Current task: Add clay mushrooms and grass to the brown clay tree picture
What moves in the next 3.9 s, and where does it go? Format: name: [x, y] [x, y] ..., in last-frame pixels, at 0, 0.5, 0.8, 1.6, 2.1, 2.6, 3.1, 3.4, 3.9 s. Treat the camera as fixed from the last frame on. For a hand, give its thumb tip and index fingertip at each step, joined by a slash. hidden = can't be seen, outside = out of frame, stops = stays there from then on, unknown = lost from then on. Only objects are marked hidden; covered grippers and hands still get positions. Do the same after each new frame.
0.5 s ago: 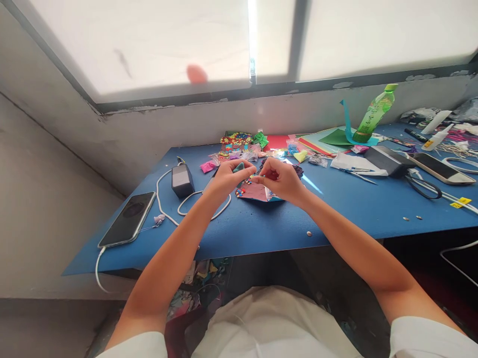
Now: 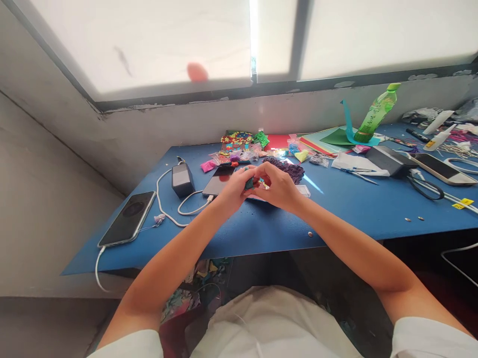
small plastic bag of dark green clay: [250, 181] [247, 179] [247, 178] [245, 172] stops
right hand: [247, 190]/[259, 180] [247, 188]/[256, 165] [258, 169]/[255, 168] [260, 168]/[263, 172] [261, 170]/[261, 174] [257, 171]/[257, 173] [256, 171]/[257, 176] stops

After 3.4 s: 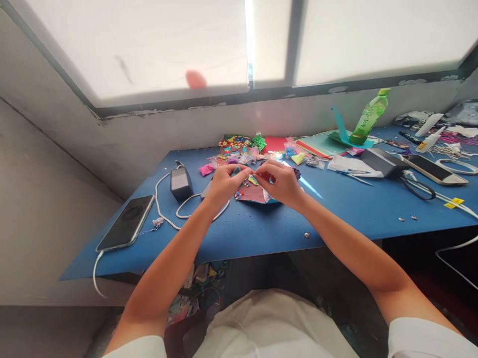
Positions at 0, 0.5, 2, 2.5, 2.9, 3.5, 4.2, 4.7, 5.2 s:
small plastic bag of dark green clay: [238, 173] [239, 174] [243, 183] [240, 175] [240, 175] [235, 172] [238, 178] [244, 179] [241, 176]
left hand: [255, 170]/[251, 178] [258, 174]/[252, 178] [263, 170]/[251, 177] [262, 170]/[255, 178] [262, 172]/[257, 177] [256, 167]/[247, 175] [257, 165]/[249, 175] [264, 165]/[254, 182] [257, 169]/[255, 177]

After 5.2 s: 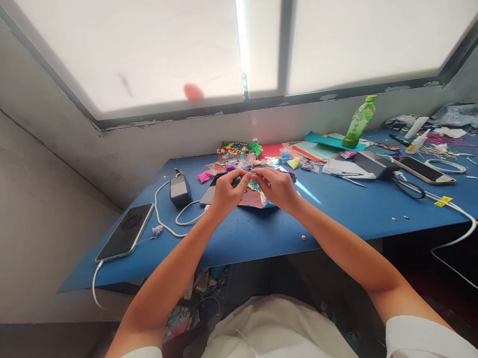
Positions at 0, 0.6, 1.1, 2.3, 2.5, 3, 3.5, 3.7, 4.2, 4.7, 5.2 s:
left hand: [253, 175]/[251, 182] [251, 178]/[253, 179] [258, 180]/[246, 190] [252, 176]/[247, 186] [250, 175]/[244, 186] [252, 176]/[247, 182] [254, 177]/[250, 180] [252, 177]/[247, 179] [237, 176]/[238, 172] [250, 173]/[249, 170] [253, 172]/[246, 177]
right hand: [253, 176]/[251, 176] [251, 179]/[256, 186] [253, 180]/[250, 186] [250, 179]/[251, 184] [252, 177]/[252, 181] [249, 178]/[249, 178] [249, 178]/[253, 180] [250, 177]/[255, 179] [279, 150]/[283, 169] [251, 184]/[262, 185] [302, 134]/[299, 162]

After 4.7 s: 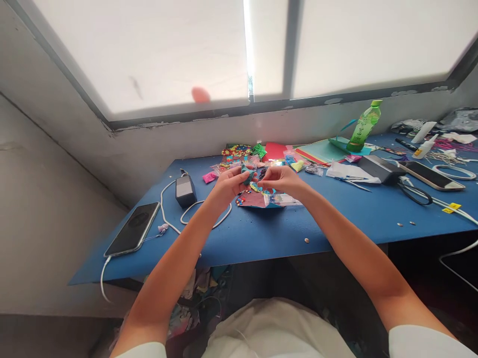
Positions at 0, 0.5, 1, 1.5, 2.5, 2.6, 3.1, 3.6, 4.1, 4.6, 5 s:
small plastic bag of dark green clay: [248, 176] [246, 177] [247, 178] [254, 181] [253, 181] [254, 181] [253, 186] [248, 188] [249, 187] [251, 191] [252, 193]
left hand: [255, 175]/[253, 171] [258, 174]/[250, 178] [258, 176]/[250, 184] [260, 177]/[256, 185] [256, 175]/[257, 170] [258, 178]/[261, 174] [258, 181]/[257, 185] [244, 173]/[246, 182] [252, 176]/[248, 187] [258, 178]/[257, 188] [260, 177]/[254, 187]
right hand: [255, 186]/[266, 186] [307, 137]/[303, 165] [253, 176]/[256, 178] [256, 178]/[255, 181] [256, 177]/[262, 187] [257, 175]/[262, 185] [261, 175]/[262, 176] [249, 199]/[256, 196] [259, 176]/[255, 175] [258, 178]/[255, 180] [256, 181]/[254, 181]

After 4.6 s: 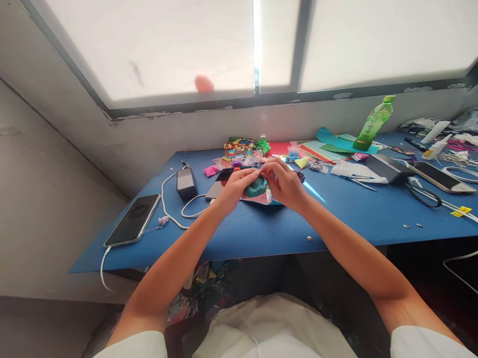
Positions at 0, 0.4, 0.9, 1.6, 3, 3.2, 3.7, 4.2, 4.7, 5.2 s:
small plastic bag of dark green clay: [255, 186] [255, 188] [252, 187] [250, 184] [246, 184] [248, 175] [247, 177] [249, 183] [247, 178] [245, 177]
left hand: [262, 172]/[260, 183] [265, 171]/[258, 182] [259, 170]/[251, 182] [264, 165]/[256, 178] [258, 157]/[247, 184] [271, 175]/[254, 177] [257, 160]/[255, 170] [259, 177]/[261, 182] [264, 181]/[260, 183] [248, 158]/[246, 167]
right hand: [262, 172]/[259, 174] [260, 175]/[257, 175] [267, 172]/[268, 179] [258, 183]/[256, 186] [271, 168]/[270, 179] [275, 163]/[277, 179] [263, 169]/[268, 173] [256, 180]/[267, 184] [259, 179]/[267, 187] [248, 193]/[247, 182]

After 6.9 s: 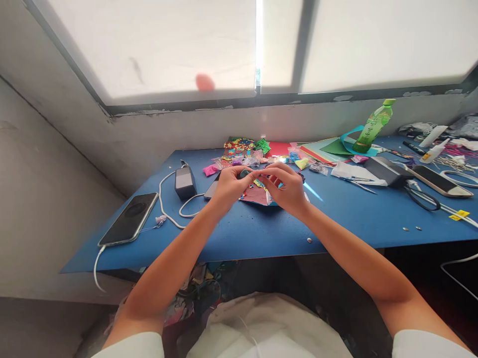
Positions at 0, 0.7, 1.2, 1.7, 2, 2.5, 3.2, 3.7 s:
right hand: [259, 176]/[256, 176] [259, 176]/[257, 179] [260, 179]/[257, 183] [260, 178]/[257, 182] [248, 190]/[251, 197] [256, 180]/[262, 196] [259, 175]/[260, 177] [265, 174]/[263, 180]

